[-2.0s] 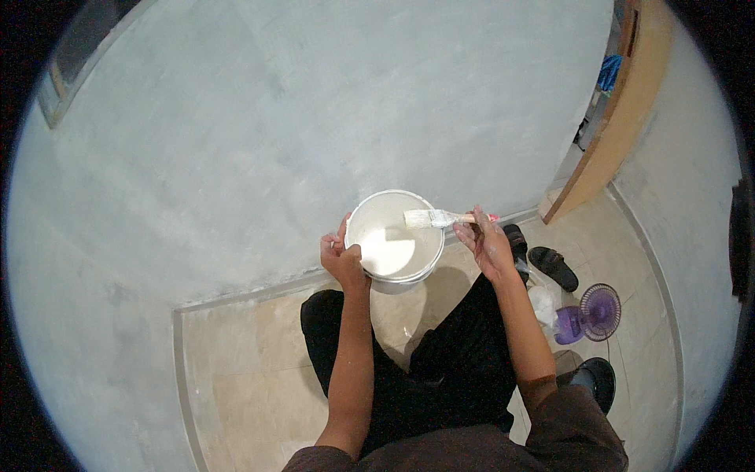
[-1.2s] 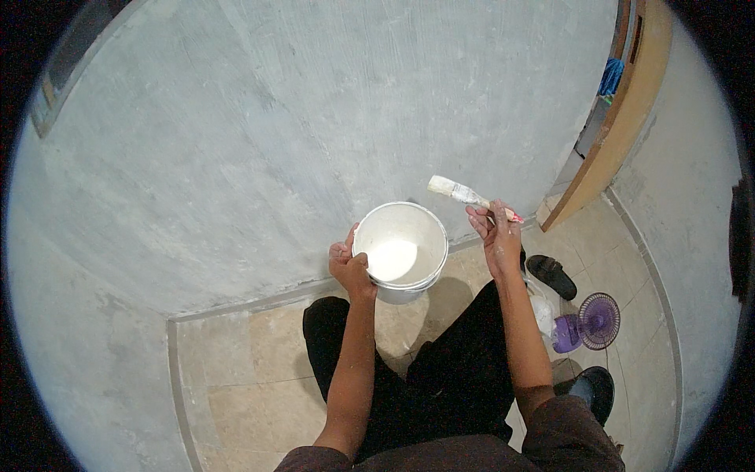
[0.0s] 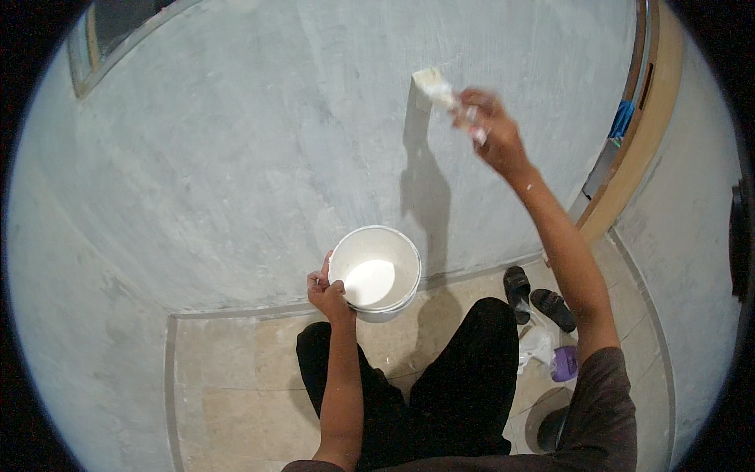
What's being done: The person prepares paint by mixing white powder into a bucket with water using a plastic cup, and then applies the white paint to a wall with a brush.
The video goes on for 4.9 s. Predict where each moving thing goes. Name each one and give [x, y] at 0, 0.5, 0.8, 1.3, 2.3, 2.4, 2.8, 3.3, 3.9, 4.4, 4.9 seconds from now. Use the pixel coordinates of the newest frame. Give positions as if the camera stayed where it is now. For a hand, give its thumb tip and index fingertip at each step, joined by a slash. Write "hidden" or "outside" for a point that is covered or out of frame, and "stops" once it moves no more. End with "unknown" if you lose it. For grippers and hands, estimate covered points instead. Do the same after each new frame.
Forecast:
paintbrush with red-tipped wooden handle: [451, 103] [456, 54] [435, 89] [436, 119] [430, 75] [418, 133] [413, 131] [397, 163] [398, 42] [394, 65] [387, 98]
right hand: [466, 123]/[456, 112] [469, 62]/[460, 55] [445, 114]/[436, 104] [453, 118]/[442, 115] [442, 98]/[431, 90] [434, 155]/[423, 147] [428, 136]/[416, 132] [410, 176]/[401, 170] [415, 56]/[405, 52] [404, 72]/[389, 65] [395, 104]/[382, 97]

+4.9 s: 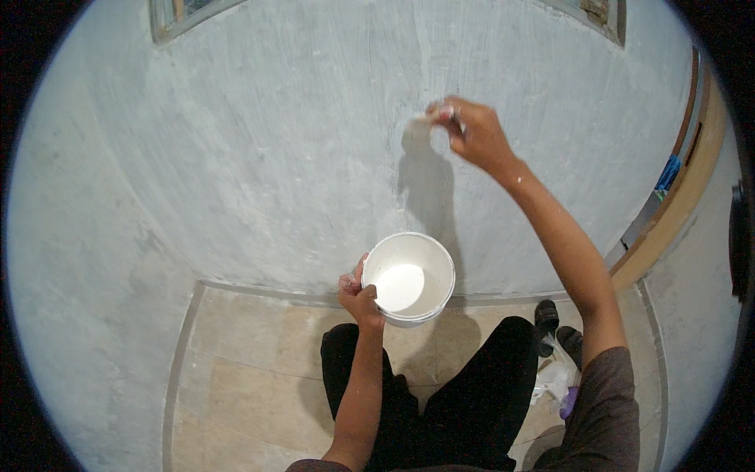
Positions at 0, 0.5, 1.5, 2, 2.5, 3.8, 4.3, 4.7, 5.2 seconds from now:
paintbrush with red-tipped wooden handle: [439, 117] [428, 186] [452, 183] [448, 218] [464, 145] [434, 240] [430, 253] [422, 261] [420, 275]
right hand: [447, 124]/[434, 116] [444, 196]/[432, 190] [464, 192]/[453, 185] [457, 231]/[450, 223] [478, 163]/[465, 149] [449, 222]/[444, 229] [443, 250]/[439, 245] [433, 265]/[427, 261] [434, 264]/[435, 265]

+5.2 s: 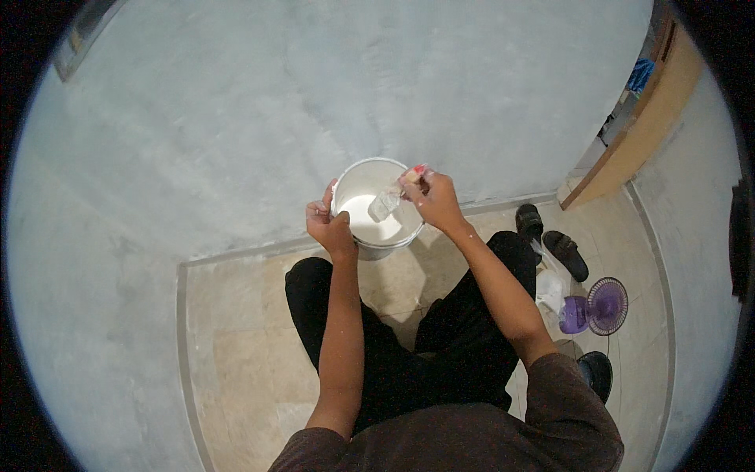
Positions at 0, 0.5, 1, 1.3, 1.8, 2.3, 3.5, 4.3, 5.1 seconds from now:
white paint bucket: [379, 206] [386, 203] [413, 206] [397, 201] [337, 211] [343, 208] [366, 237] [403, 242] [421, 243]
paintbrush with red-tipped wooden handle: [396, 195] [441, 172] [499, 171] [485, 154] [444, 197] [454, 204] [420, 195] [461, 171] [496, 135]
left hand: [348, 214]/[326, 208] [353, 210]/[331, 204] [379, 207]/[364, 202] [362, 211]/[342, 205] [305, 231]/[283, 230] [306, 229]/[285, 227] [333, 231]/[326, 228] [377, 240]/[369, 234] [395, 239]/[389, 233]
right hand: [408, 181]/[410, 183] [468, 167]/[457, 170] [510, 175]/[510, 175] [492, 161]/[493, 164] [445, 195]/[449, 199] [455, 204]/[457, 206] [429, 204]/[425, 195] [470, 182]/[465, 173] [505, 146]/[496, 140]

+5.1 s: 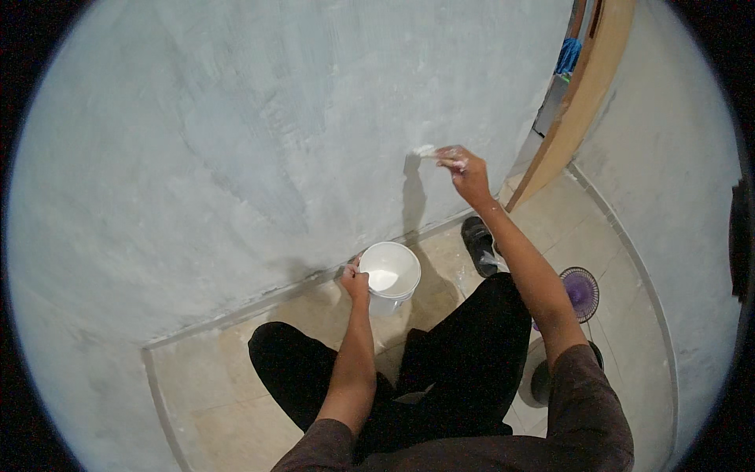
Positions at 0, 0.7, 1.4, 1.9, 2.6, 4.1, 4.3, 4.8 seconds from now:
white paint bucket: [389, 274] [381, 281] [379, 282] [378, 280] [372, 274] [379, 282] stops
paintbrush with red-tipped wooden handle: [440, 157] [433, 168] [418, 176] [404, 162] [354, 203] [357, 203] [361, 172] [359, 173]
left hand: [364, 275]/[357, 271] [355, 286]/[349, 278] [350, 281]/[345, 269] [347, 280]/[342, 269] [343, 277]/[338, 263] [351, 284]/[348, 271] stops
right hand: [450, 164]/[441, 161] [443, 175]/[437, 171] [429, 188]/[420, 180] [413, 173]/[404, 164] [365, 216]/[353, 208] [369, 210]/[360, 203] [361, 178]/[363, 172] [357, 176]/[369, 176]

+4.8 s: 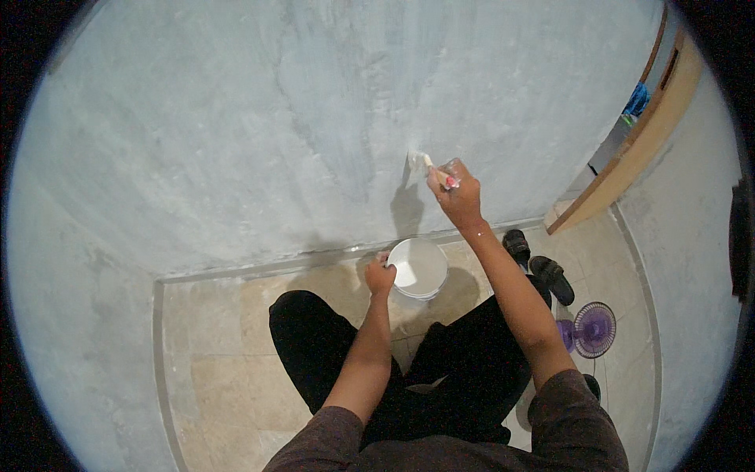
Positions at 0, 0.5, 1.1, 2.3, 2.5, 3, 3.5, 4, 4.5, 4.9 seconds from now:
white paint bucket: [416, 269] [416, 269] [416, 269] [425, 272] [436, 269] [471, 260] [467, 252] [444, 265] [429, 270] [423, 272]
paintbrush with red-tipped wooden handle: [434, 170] [428, 175] [429, 188] [521, 205] [485, 244] [467, 256] [474, 243] [470, 258] [461, 266] [468, 252]
left hand: [389, 266]/[388, 253] [389, 265]/[388, 252] [389, 266]/[386, 252] [396, 263]/[397, 253] [410, 259]/[411, 247] [443, 247]/[446, 233] [441, 233]/[445, 220] [414, 255]/[414, 243] [401, 266]/[399, 256] [394, 267]/[393, 255]
right hand: [432, 172]/[442, 175] [425, 179]/[435, 177] [424, 192]/[431, 189] [522, 205]/[518, 205] [488, 246]/[488, 247] [470, 263]/[468, 256] [483, 249]/[483, 245] [496, 267]/[489, 265] [486, 271]/[476, 269] [486, 258]/[479, 257]

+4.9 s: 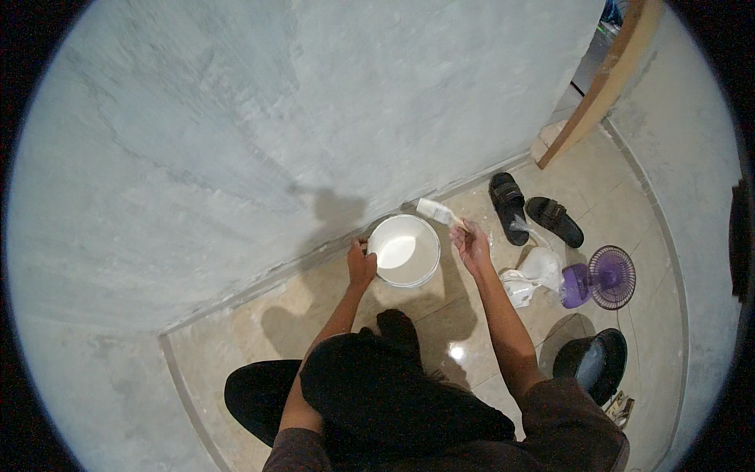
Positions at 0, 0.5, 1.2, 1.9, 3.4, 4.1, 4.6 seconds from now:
white paint bucket: [403, 250] [403, 257] [400, 262] [394, 267] [406, 259] stops
paintbrush with red-tipped wooden handle: [447, 217] [426, 216] [434, 211] [412, 217] [448, 198] stops
left hand: [370, 254]/[366, 241] [368, 257]/[364, 241] [364, 260]/[362, 246] [359, 265]/[356, 249] [371, 254]/[368, 242] stops
right hand: [470, 221]/[462, 220] [428, 221]/[430, 218] [431, 214]/[434, 212] [417, 221]/[416, 218] [448, 201]/[451, 197] [441, 207]/[441, 205] [445, 204]/[448, 202]

